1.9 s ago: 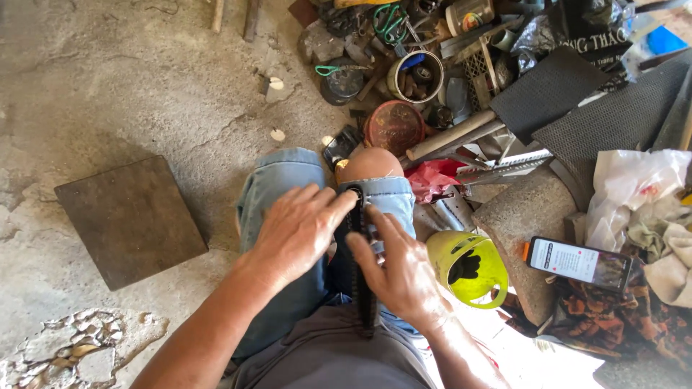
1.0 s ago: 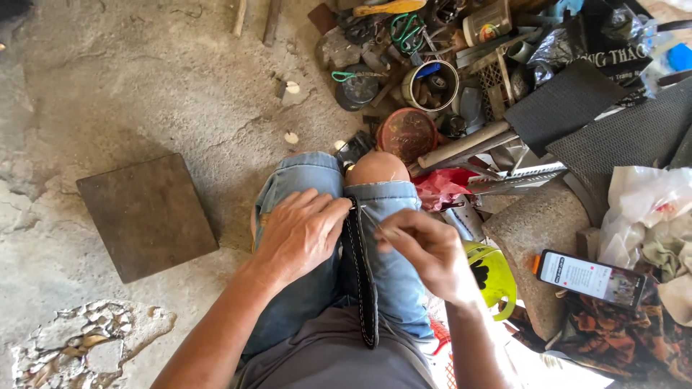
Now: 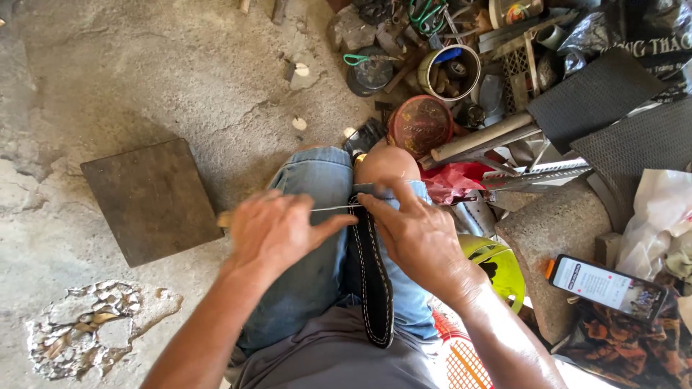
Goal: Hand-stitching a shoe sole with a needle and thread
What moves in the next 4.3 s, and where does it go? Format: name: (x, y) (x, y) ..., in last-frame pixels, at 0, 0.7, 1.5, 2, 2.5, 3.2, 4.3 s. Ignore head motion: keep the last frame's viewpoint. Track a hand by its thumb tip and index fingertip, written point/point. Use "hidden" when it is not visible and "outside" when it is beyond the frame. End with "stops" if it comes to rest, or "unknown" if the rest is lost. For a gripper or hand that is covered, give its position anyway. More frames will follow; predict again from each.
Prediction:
black shoe sole with white stitching: (372, 270) (373, 265) (368, 282) (377, 285) (363, 290) (360, 280) (376, 281)
stitching awl with wooden handle: (290, 214) (307, 235) (325, 258) (338, 230) (304, 258) (308, 255) (358, 246)
white thread: (351, 205) (356, 206) (352, 218) (368, 207) (338, 232) (361, 216) (387, 230)
left hand: (350, 224)/(302, 225) (333, 217)/(326, 223) (349, 242)/(344, 247) (361, 217)/(361, 218) (323, 253)/(318, 252) (320, 254)/(314, 258) (367, 234)/(375, 226)
right hand: (375, 218)/(361, 202) (378, 246)/(383, 219) (367, 243)/(370, 202) (383, 247)/(384, 221) (361, 247)/(367, 227) (404, 246)/(408, 230) (442, 240)/(429, 251)

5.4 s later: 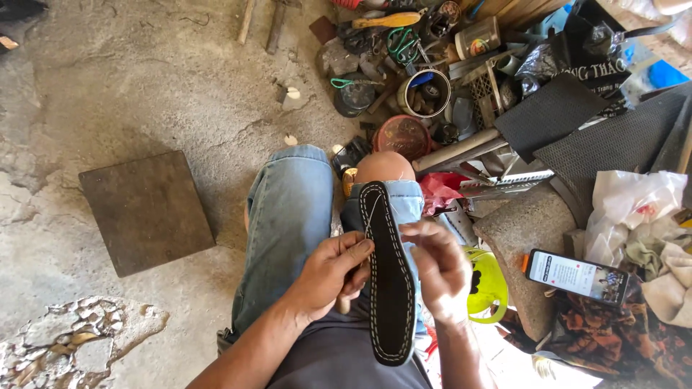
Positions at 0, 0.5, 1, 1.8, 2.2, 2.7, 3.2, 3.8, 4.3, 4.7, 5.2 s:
black shoe sole with white stitching: (389, 276) (444, 251) (444, 235) (451, 236) (426, 263) (401, 272) (393, 282) (335, 267) (341, 266) (346, 259) (348, 259)
stitching awl with wooden handle: (346, 290) (350, 250) (355, 211) (379, 204) (381, 201) (385, 200) (371, 203) (355, 207) (318, 211) (316, 213) (303, 209)
white thread: (371, 214) (384, 221) (373, 206) (381, 207) (423, 232) (399, 210) (392, 215) (374, 207) (368, 207) (359, 201) (346, 199)
left hand: (371, 241)/(372, 256) (401, 261)/(386, 275) (349, 237)/(357, 202) (363, 228)/(379, 200) (361, 220)/(381, 200) (358, 214)/(383, 198) (360, 214)/(384, 197) (334, 214)/(344, 214) (343, 211)/(344, 218) (344, 207)/(343, 212) (348, 204)/(322, 214)
right hand: (409, 247)/(410, 228) (423, 245)/(439, 240) (426, 231)/(418, 238) (430, 232)/(423, 236) (401, 249)/(402, 215) (391, 265)/(393, 241) (383, 269)/(382, 255) (379, 216)/(384, 200) (379, 215)/(374, 206) (372, 214)/(370, 184) (360, 211)/(345, 197)

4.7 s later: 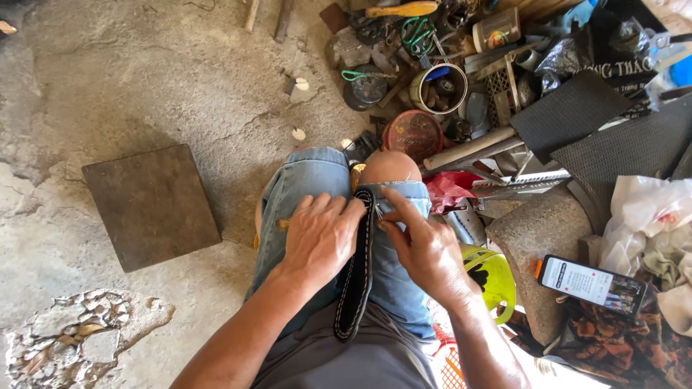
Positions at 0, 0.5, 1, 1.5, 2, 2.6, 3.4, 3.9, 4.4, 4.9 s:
black shoe sole with white stitching: (358, 270) (360, 271) (360, 263) (360, 266) (368, 285) (391, 290) (374, 279) (379, 278) (392, 261) (392, 269)
stitching awl with wooden handle: (328, 220) (315, 217) (295, 223) (328, 233) (323, 276) (345, 237) (265, 230) (343, 257) (351, 251) (348, 249)
white thread: (373, 211) (359, 208) (347, 205) (361, 204) (352, 229) (376, 218) (369, 217) (381, 221) (392, 240) (391, 243)
left hand: (357, 215)/(356, 220) (361, 213)/(334, 222) (340, 227)/(308, 227) (349, 210)/(352, 189) (354, 258)/(343, 269) (369, 225)/(367, 226) (275, 225)/(267, 213) (357, 238)/(351, 247) (354, 236)/(364, 235) (355, 242)/(359, 234)
right hand: (386, 225)/(385, 193) (374, 221)/(358, 205) (386, 232)/(380, 214) (370, 268)/(380, 225) (374, 275)/(366, 232) (401, 278)/(395, 238) (495, 249)/(490, 271) (481, 243)/(463, 257) (446, 276)/(437, 301) (398, 346)/(420, 281)

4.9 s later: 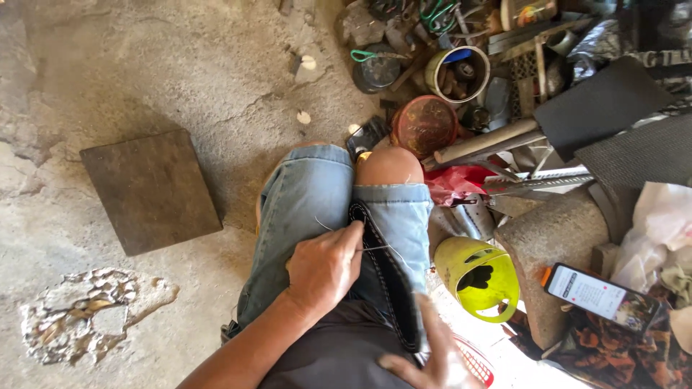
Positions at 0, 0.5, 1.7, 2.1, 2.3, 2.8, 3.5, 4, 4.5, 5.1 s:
black shoe sole with white stitching: (390, 279) (460, 266) (469, 265) (432, 285) (422, 281) (385, 298) (355, 280) (356, 284) (359, 285) (360, 278)
stitching awl with wooden handle: (346, 255) (375, 269) (400, 231) (396, 221) (398, 216) (374, 220) (355, 220) (357, 222) (310, 228) (306, 234)
white thread: (391, 252) (393, 223) (412, 263) (442, 260) (436, 260) (421, 246) (367, 225) (369, 223) (367, 228) (345, 220)
left hand: (354, 247)/(359, 241) (379, 260)/(399, 235) (374, 257)/(398, 229) (367, 242)/(397, 219) (370, 236)/(402, 214) (353, 232)/(376, 213) (332, 228)/(351, 222) (342, 232)/(353, 225) (354, 232)/(328, 237) (331, 240)/(301, 242)
right hand: (391, 358)/(420, 290) (448, 259)/(445, 232) (445, 255)/(439, 250) (411, 266)/(414, 244) (405, 260)/(406, 226) (387, 283)/(386, 257) (379, 233)/(379, 228) (378, 236)/(374, 223) (376, 237)/(362, 212) (385, 261)/(373, 245)

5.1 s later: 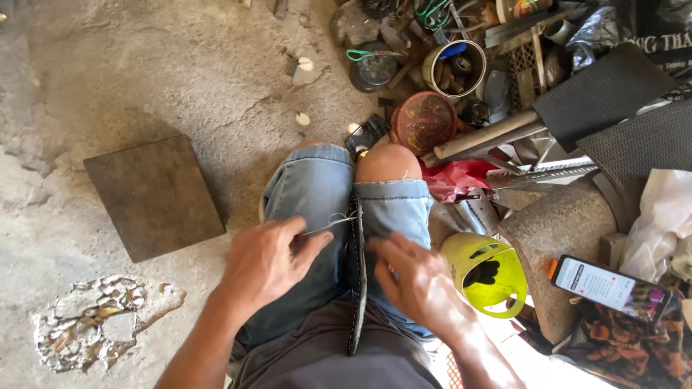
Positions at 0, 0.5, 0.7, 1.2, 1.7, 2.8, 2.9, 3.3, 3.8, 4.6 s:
stitching awl with wooden handle: (303, 234) (338, 239) (339, 241) (343, 262) (336, 256) (322, 256) (309, 258) (310, 261) (341, 250) (358, 240)
white thread: (342, 218) (361, 224) (351, 210) (351, 219) (354, 229) (368, 236) (371, 232) (387, 233) (366, 236) (393, 265)
left hand: (328, 239)/(299, 243) (343, 227)/(344, 215) (337, 230)/(335, 224) (342, 256)/(340, 253) (352, 251)/(341, 261) (336, 254)/(330, 253) (330, 255)/(324, 258) (317, 265)/(315, 263) (344, 243)/(343, 215) (356, 238)/(363, 233)
right hand: (383, 257)/(370, 243) (353, 259)/(368, 208) (357, 254)/(366, 232) (365, 250)/(363, 234) (365, 247)/(364, 232) (393, 274)/(386, 258) (399, 275)/(389, 260) (462, 266)/(451, 258) (478, 292)/(459, 309) (441, 298)/(425, 314)

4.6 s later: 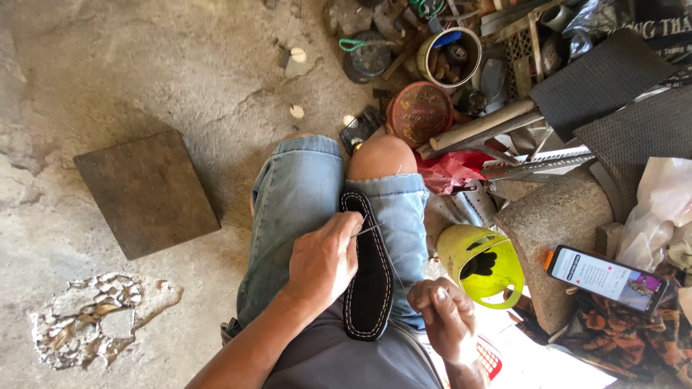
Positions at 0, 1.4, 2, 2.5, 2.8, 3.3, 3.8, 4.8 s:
black shoe sole with white stitching: (369, 268) (400, 241) (457, 244) (470, 238) (470, 242) (472, 254) (436, 264) (357, 289)
stitching awl with wooden handle: (355, 234) hidden (378, 239) (366, 233) (400, 226) (402, 223) (400, 208) (355, 227)
white thread: (390, 259) (366, 202) (387, 227) (398, 208) (398, 210) (397, 211) (391, 200) (396, 231)
left hand: (353, 232)/(360, 227) (362, 212)/(365, 213) (372, 240)/(379, 236) (351, 263)/(367, 232) (374, 250)/(399, 229) (374, 246)/(407, 221) (370, 228)/(401, 212) (341, 236)/(355, 229)
right hand: (438, 292)/(422, 308) (438, 312)/(443, 307) (425, 231)/(410, 257) (446, 231)/(444, 229) (442, 237)/(441, 234) (437, 236)/(426, 250) (412, 243)/(421, 222) (451, 236)/(460, 242)

